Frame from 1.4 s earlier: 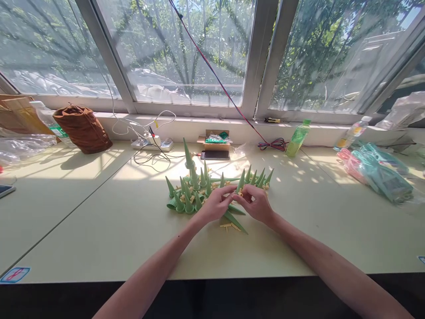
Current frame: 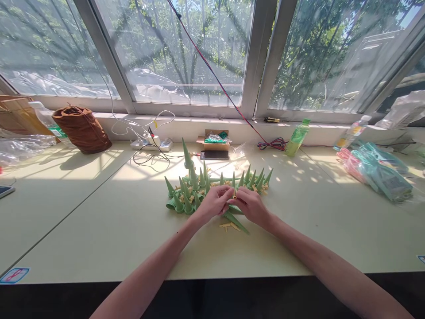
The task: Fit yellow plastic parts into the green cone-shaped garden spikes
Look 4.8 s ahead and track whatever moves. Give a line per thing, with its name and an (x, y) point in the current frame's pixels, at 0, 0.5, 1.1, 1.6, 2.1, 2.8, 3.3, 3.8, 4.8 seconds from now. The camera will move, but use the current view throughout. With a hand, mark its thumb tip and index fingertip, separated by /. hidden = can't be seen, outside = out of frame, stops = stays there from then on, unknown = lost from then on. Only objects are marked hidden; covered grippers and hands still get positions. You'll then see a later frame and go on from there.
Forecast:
green cone-shaped spike: (234, 183) (234, 183) (229, 180) (228, 184) (229, 189) (228, 193) (229, 192) (229, 192) hidden
small yellow plastic part: (234, 196) (233, 195) (234, 191) (234, 192) (236, 188) (234, 186) (234, 185) (236, 184) (233, 187)
left hand: (238, 190)/(235, 200) (235, 186)/(230, 199) (234, 185)/(232, 193) (231, 189)/(229, 191) (231, 191)/(230, 192) (228, 183)/(225, 191) (224, 184)/(227, 188) (232, 191)/(231, 191) (230, 186)/(227, 189)
right hand: (231, 200)/(241, 206) (231, 199)/(241, 206) (232, 196)/(238, 201) (238, 201)/(237, 200) (244, 192)/(239, 195) (241, 189)/(236, 189) (241, 189)/(236, 189) (243, 187)/(236, 184) (240, 190)/(235, 187)

